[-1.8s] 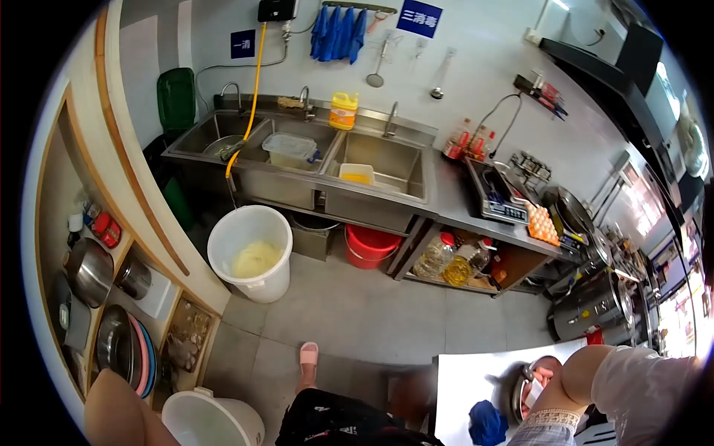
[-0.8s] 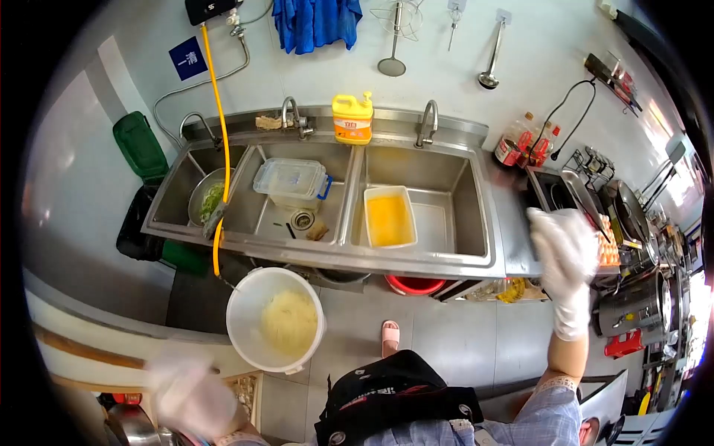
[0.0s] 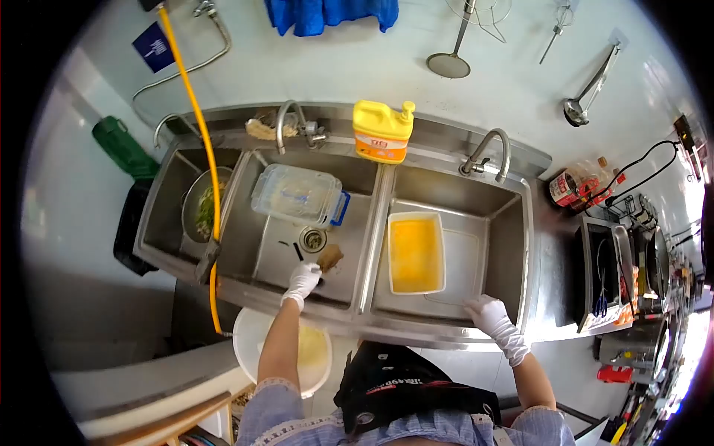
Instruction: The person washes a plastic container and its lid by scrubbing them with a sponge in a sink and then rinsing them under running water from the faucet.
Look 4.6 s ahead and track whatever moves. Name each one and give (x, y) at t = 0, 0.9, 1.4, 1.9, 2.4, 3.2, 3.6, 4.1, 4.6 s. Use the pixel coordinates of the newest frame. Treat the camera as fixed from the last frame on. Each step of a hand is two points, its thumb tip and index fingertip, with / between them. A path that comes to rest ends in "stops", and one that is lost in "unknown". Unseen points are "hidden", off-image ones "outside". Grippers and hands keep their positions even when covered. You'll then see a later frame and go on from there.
white rectangular plastic container: (416, 253) (416, 253) (416, 253) (416, 253) (419, 249) (413, 239) (415, 237) (422, 246) (433, 246)
white translucent plastic lid: (460, 269) (460, 269) (460, 269) (460, 269) (460, 269) (456, 257) (469, 269) (519, 257) (533, 257)
tan scrubbing sponge: (329, 258) (332, 254) (365, 225) (482, 281) (472, 297) (455, 292) (484, 290) (534, 294) (543, 302)
left hand: (320, 272)/(318, 269) (336, 270)/(333, 258) (365, 242)/(365, 229) (439, 287)/(437, 286) (412, 279)/(414, 285) (403, 271)/(402, 273) (403, 271)/(400, 271) (408, 284)/(406, 282) (411, 286)/(409, 281)
right hand: (468, 309)/(469, 305) (461, 305)/(465, 304) (429, 276)/(429, 264) (475, 277)/(476, 281) (466, 292)/(468, 292) (453, 288)/(451, 290) (481, 289)/(482, 292) (530, 298)/(529, 293) (541, 299)/(538, 295)

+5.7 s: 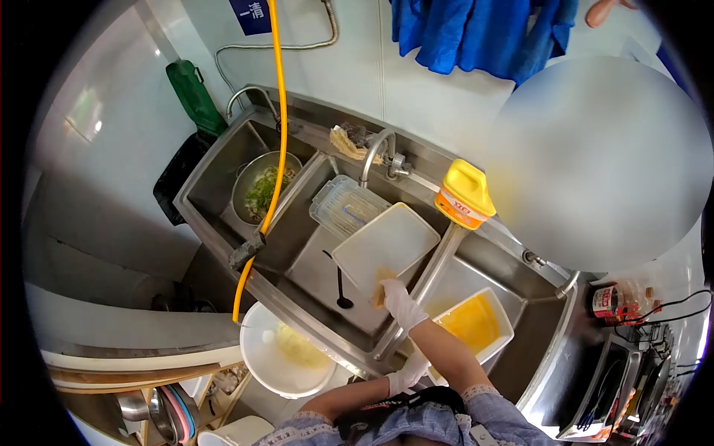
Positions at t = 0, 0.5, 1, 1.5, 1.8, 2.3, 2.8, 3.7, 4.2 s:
white rectangular plastic container: (473, 328) (471, 333) (464, 330) (483, 328) (485, 336) (488, 336) (489, 330) (496, 331) (496, 329)
white translucent plastic lid: (385, 250) (354, 217) (358, 221) stops
tan scrubbing sponge: (382, 287) (373, 260) (500, 309) (456, 329) (499, 312) (507, 302) (485, 329) (468, 313) (469, 347)
left hand: (434, 354)/(435, 352) (437, 353)/(438, 345) (431, 357)/(433, 349) (441, 356)/(444, 347) (445, 358)/(446, 348) (447, 358)/(452, 345) (451, 347)/(454, 331) (453, 348)/(456, 336) (452, 341)/(457, 329)
right hand: (376, 280)/(376, 278) (372, 249)/(373, 244) (494, 306)/(498, 303) (451, 347)/(455, 333) (481, 325)/(489, 314) (492, 315)/(497, 302) (474, 346)/(474, 341) (466, 321)/(470, 306) (472, 354)/(464, 350)

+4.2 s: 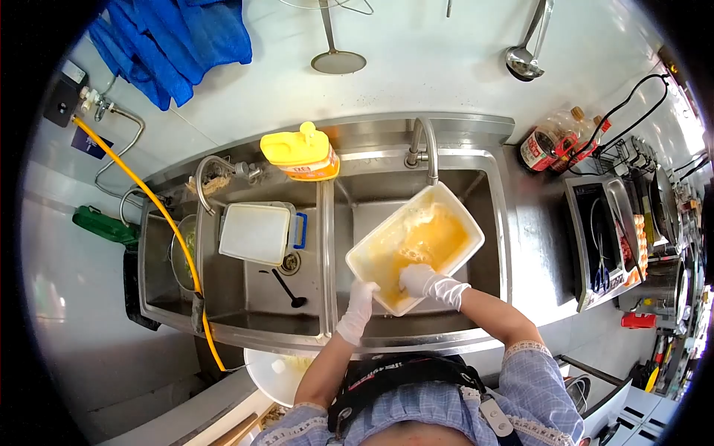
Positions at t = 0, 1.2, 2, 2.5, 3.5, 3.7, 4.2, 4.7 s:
white rectangular plastic container: (415, 249) (411, 257) (411, 256) (418, 271) (418, 260) (420, 257) (422, 254) (400, 264)
tan scrubbing sponge: (403, 280) (409, 275) (384, 265) (362, 262) (393, 244) (370, 263) (380, 248) (428, 253)
left hand: (374, 286)/(375, 271) (378, 288)/(366, 263) (381, 293)/(372, 273) (376, 297)/(374, 279) (383, 299)/(382, 285) (381, 297)/(382, 283) (377, 287)/(375, 269) (366, 286)/(348, 260)
right hand: (408, 285)/(401, 285) (410, 283)/(412, 280) (389, 270)/(389, 264) (380, 266)/(367, 253) (382, 249)/(385, 247) (370, 269)/(370, 265) (382, 262)/(375, 253) (422, 269)/(422, 264)

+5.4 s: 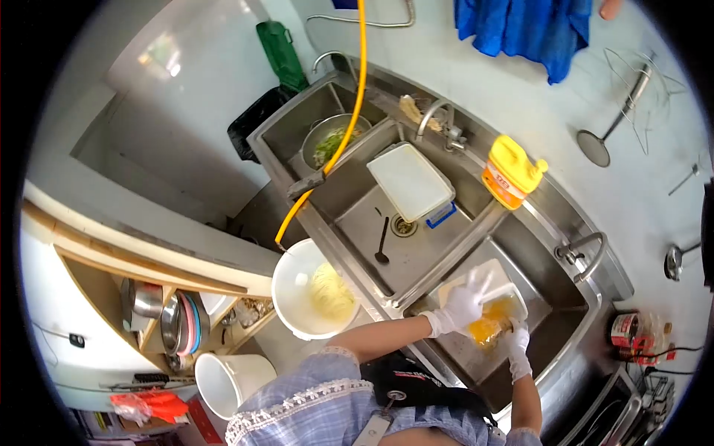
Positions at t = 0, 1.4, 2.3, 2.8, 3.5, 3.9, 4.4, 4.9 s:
white rectangular plastic container: (485, 303) (473, 202) (480, 214) (470, 233) (460, 268) (461, 268) (466, 269) (472, 263)
tan scrubbing sponge: (510, 323) (542, 180) (541, 184) (516, 228) (476, 244) (491, 251) (484, 282) (500, 281)
left hand: (479, 302)/(490, 272) (415, 177)/(419, 170) (428, 184)/(432, 175) (425, 215)/(430, 200) (410, 262)/(416, 247) (411, 260)/(417, 243) (419, 262)/(425, 243) (426, 250)/(431, 232)
right hand: (509, 331)/(509, 321) (542, 188)/(540, 161) (542, 184)/(538, 164) (519, 241)/(519, 221) (461, 261)/(462, 249) (486, 261)/(494, 249) (465, 287)/(473, 285) (495, 291)/(496, 288)

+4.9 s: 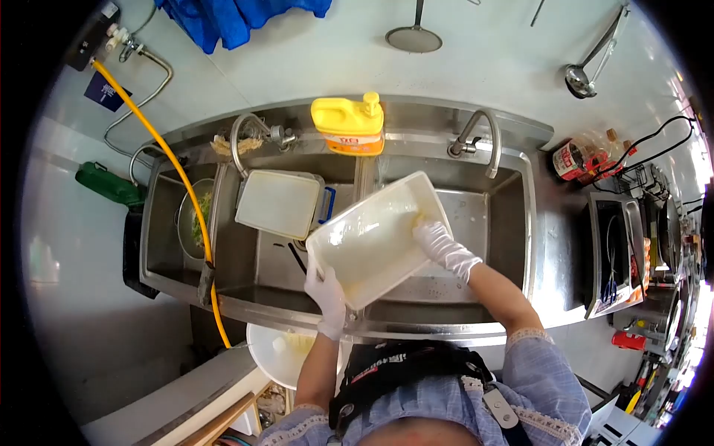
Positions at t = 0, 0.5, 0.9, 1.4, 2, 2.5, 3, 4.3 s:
white rectangular plastic container: (377, 240) (397, 232) (422, 247) (470, 251) (472, 254) (454, 259) (451, 268) (476, 254)
tan scrubbing sponge: (419, 222) (366, 280) (391, 263) (416, 228) (462, 229) (494, 219) (490, 224) (411, 244)
left hand: (329, 266)/(319, 247) (344, 253)/(330, 233) (374, 248)/(363, 227) (417, 245)/(410, 231) (418, 249)/(412, 233) (409, 260)/(403, 237) (403, 269)/(396, 244) (413, 258)/(408, 243)
right hand: (422, 235)/(422, 231) (370, 281)/(366, 277) (389, 276)/(390, 270) (413, 238)/(411, 225) (465, 242)/(466, 228) (489, 229)/(492, 206) (493, 228)/(494, 216) (416, 248)/(416, 235)

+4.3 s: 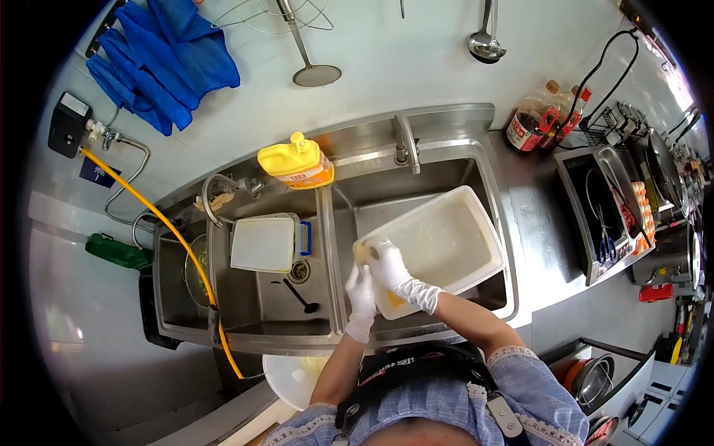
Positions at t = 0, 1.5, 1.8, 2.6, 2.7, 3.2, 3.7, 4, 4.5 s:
white rectangular plastic container: (431, 250) (423, 243) (425, 246) (441, 255) (437, 257) (440, 256) (416, 261) (409, 260) (414, 266)
tan scrubbing sponge: (365, 254) (387, 285) (397, 249) (421, 226) (449, 206) (419, 229) (448, 210) (446, 246) (450, 246)
left hand: (368, 266)/(363, 254) (363, 251)/(356, 238) (367, 257)/(359, 239) (390, 284)/(374, 257) (392, 287)/(375, 259) (393, 292)/(378, 263) (366, 280)/(357, 249) (363, 277)/(352, 247) (371, 269)/(361, 242)
right hand: (370, 257)/(368, 246) (389, 287)/(387, 286) (401, 269)/(398, 264) (419, 229)/(429, 220) (440, 215)/(448, 207) (428, 224)/(429, 218) (454, 233)/(452, 224) (454, 259)/(454, 252) (454, 256)/(451, 248)

